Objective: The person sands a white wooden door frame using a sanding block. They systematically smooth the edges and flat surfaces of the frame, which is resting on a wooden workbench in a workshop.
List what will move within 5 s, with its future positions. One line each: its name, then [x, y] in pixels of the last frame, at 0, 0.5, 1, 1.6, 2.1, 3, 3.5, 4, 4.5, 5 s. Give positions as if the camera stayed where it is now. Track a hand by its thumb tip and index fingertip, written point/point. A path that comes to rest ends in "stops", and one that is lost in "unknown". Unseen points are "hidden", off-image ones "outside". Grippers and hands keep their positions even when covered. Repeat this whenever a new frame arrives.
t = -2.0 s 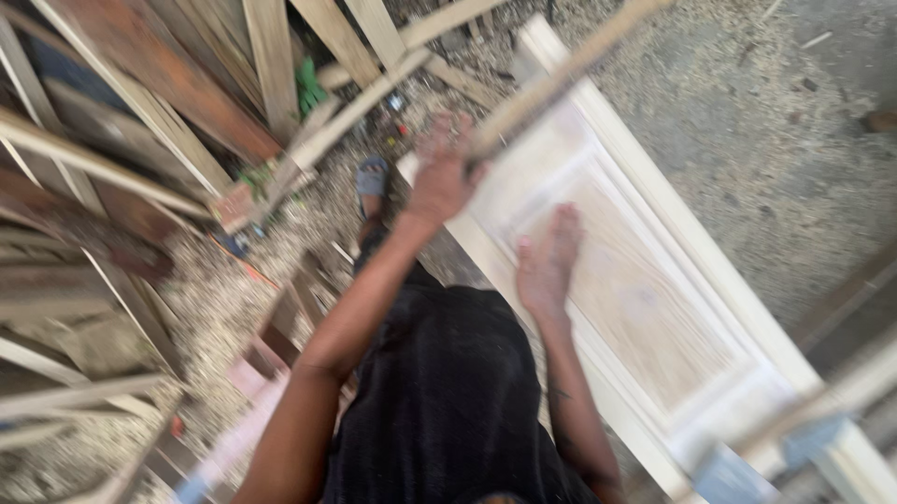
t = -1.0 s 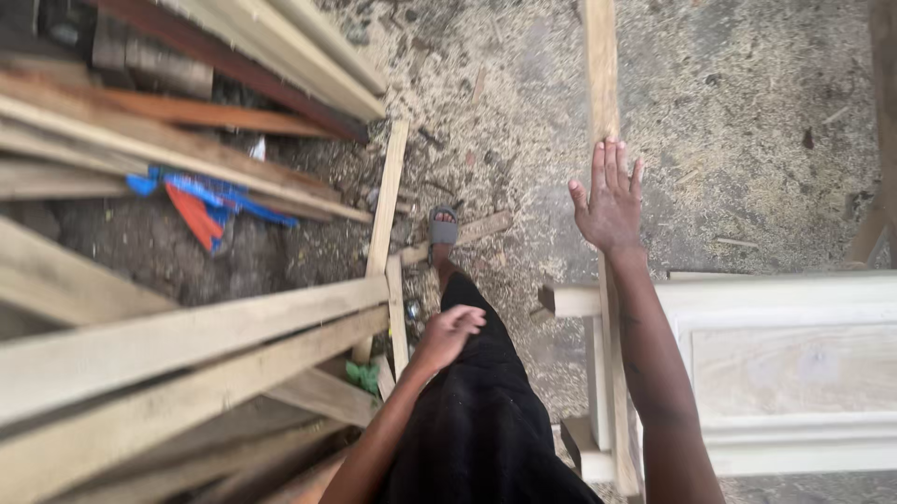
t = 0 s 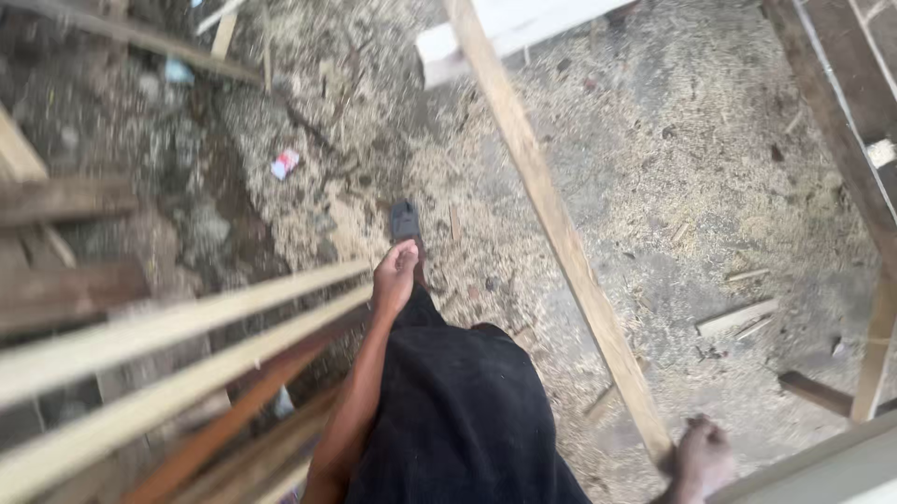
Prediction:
left hand: [414, 250]/[414, 241] outside outside outside outside outside outside outside outside outside
right hand: [711, 411]/[699, 412] [621, 82]/[632, 79] outside outside outside outside outside outside outside outside

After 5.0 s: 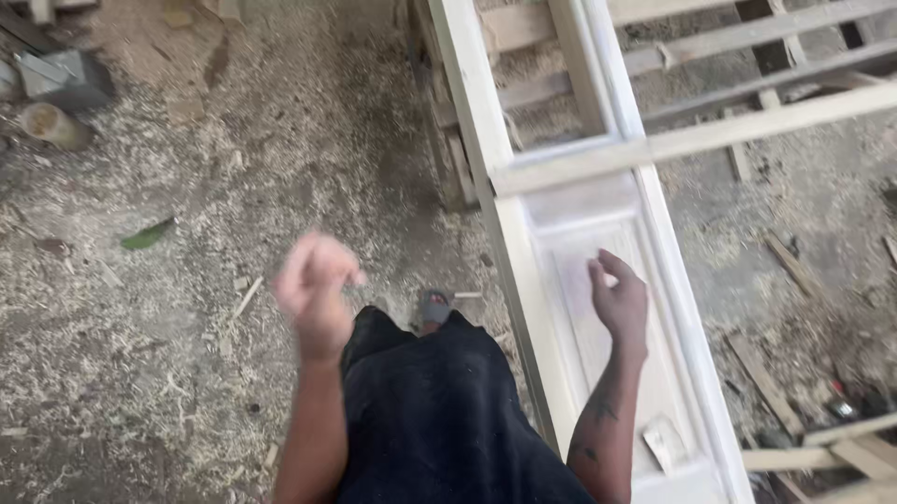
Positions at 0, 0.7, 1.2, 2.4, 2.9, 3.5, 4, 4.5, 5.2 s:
left hand: [315, 247]/[341, 255] outside outside outside outside stops
right hand: [593, 265]/[603, 253] outside outside outside outside outside outside outside outside

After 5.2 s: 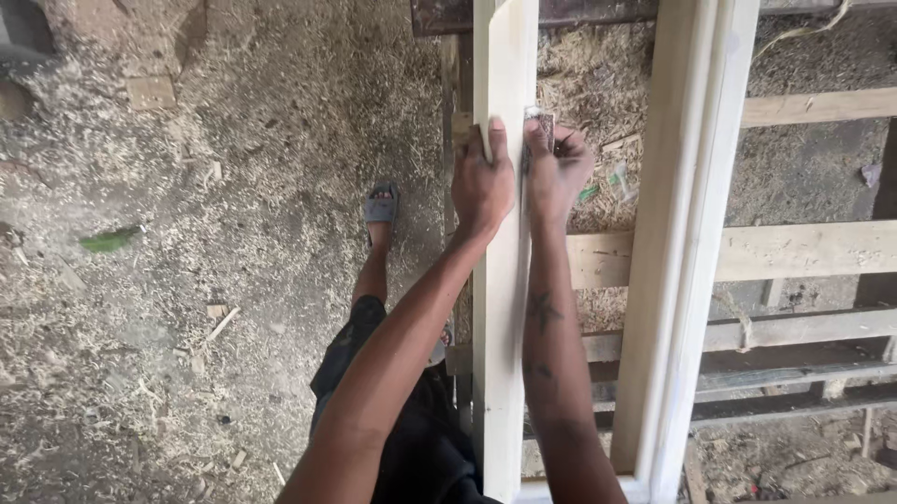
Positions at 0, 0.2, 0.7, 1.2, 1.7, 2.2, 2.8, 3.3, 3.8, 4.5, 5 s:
worn purple and white sandpaper pad: [540, 129] [545, 50] [545, 105] [542, 102] [542, 91] [545, 57] [545, 73] [535, 140] hidden hidden hidden
left hand: [494, 129]/[475, 129] [495, 138]/[475, 136] [495, 131]/[473, 129] [497, 128]/[478, 128] [495, 130]/[476, 128] [492, 133]/[472, 133] [495, 137]/[475, 135] [495, 129]/[483, 133] [496, 126]/[493, 139] [493, 122]/[488, 131] [492, 123]/[486, 127]
right hand: [533, 128]/[535, 135] [536, 54]/[538, 59] [536, 99]/[535, 105] [537, 97]/[538, 107] [536, 86]/[539, 95] [539, 53]/[538, 73] [541, 72]/[542, 94] [535, 138]/[559, 114] [533, 280]/[541, 251] [530, 268]/[540, 236] outside

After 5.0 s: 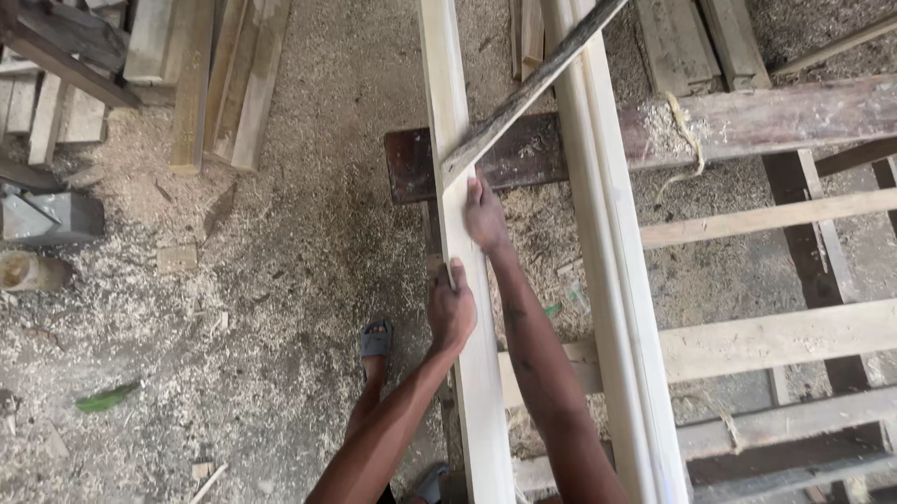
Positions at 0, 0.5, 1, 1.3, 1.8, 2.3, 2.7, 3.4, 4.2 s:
worn purple and white sandpaper pad: hidden hidden hidden hidden hidden hidden hidden [562, 439] [506, 407]
left hand: [453, 262]/[452, 265] [454, 267]/[449, 270] [457, 268]/[454, 271] [458, 264]/[442, 258] [457, 270]/[446, 267] [458, 269]/[454, 266] [456, 266]/[447, 262] [456, 263]/[464, 279] [455, 266]/[461, 266]
right hand: [475, 179]/[482, 169] [500, 401]/[504, 371] [484, 238]/[487, 213] [504, 453]/[514, 413] [483, 214]/[483, 207] [502, 367]/[508, 350] [489, 273]/[487, 254] [576, 404]/[549, 369] [512, 408]/[525, 390]

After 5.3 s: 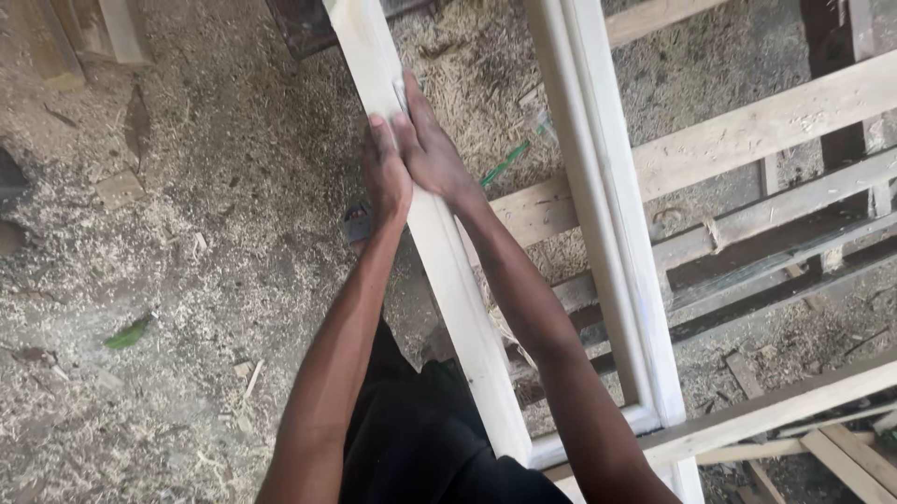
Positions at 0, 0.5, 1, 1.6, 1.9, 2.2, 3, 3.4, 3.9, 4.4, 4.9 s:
worn purple and white sandpaper pad: [401, 98] [442, 207] [438, 214] [422, 163] [415, 140] [406, 111] [435, 178] [474, 294] [452, 157] [563, 308] [627, 320]
left hand: [372, 118]/[378, 108] [370, 114]/[373, 106] [370, 116]/[368, 109] [370, 116]/[379, 109] [370, 114]/[382, 110] [371, 119]/[386, 114] [372, 117]/[393, 117] [373, 114]/[385, 109] [390, 110]/[357, 100] [573, 312]/[560, 302] [629, 319]/[620, 311]
right hand: [401, 117]/[411, 71] [438, 232]/[454, 190] [434, 233]/[449, 186] [412, 180]/[426, 131] [419, 211]/[446, 162] [402, 138]/[417, 90] [438, 191]/[445, 164] [457, 313]/[488, 278] [452, 160]/[463, 137] [547, 316]/[575, 302] [626, 335]/[648, 321]

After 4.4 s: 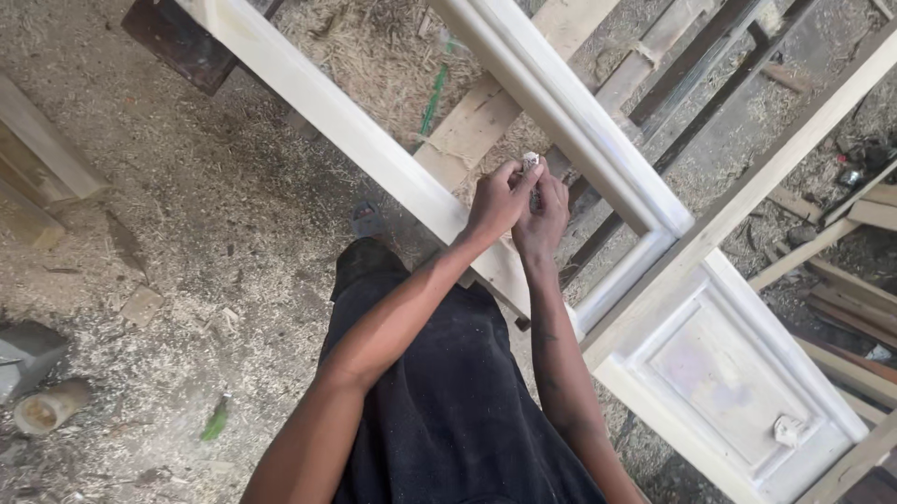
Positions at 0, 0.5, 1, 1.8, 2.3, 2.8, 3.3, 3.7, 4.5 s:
worn purple and white sandpaper pad: [531, 171] [594, 155] [549, 128] [547, 119] [538, 98] [535, 104] [538, 99] [540, 89] [485, 41]
left hand: [539, 167]/[529, 169] [596, 153]/[588, 154] [546, 129]/[536, 137] [527, 112]/[533, 116] [528, 102]/[529, 102] [526, 122]/[517, 116] [559, 111]/[551, 113] [554, 103]/[544, 98] [504, 46]/[477, 47]
right hand: [521, 185]/[537, 158] [599, 167]/[609, 143] [557, 149]/[564, 122] [567, 120]/[577, 105] [563, 102]/[582, 93] [559, 99]/[581, 94] [560, 106]/[577, 98] [566, 96]/[585, 92] [593, 77]/[593, 83]

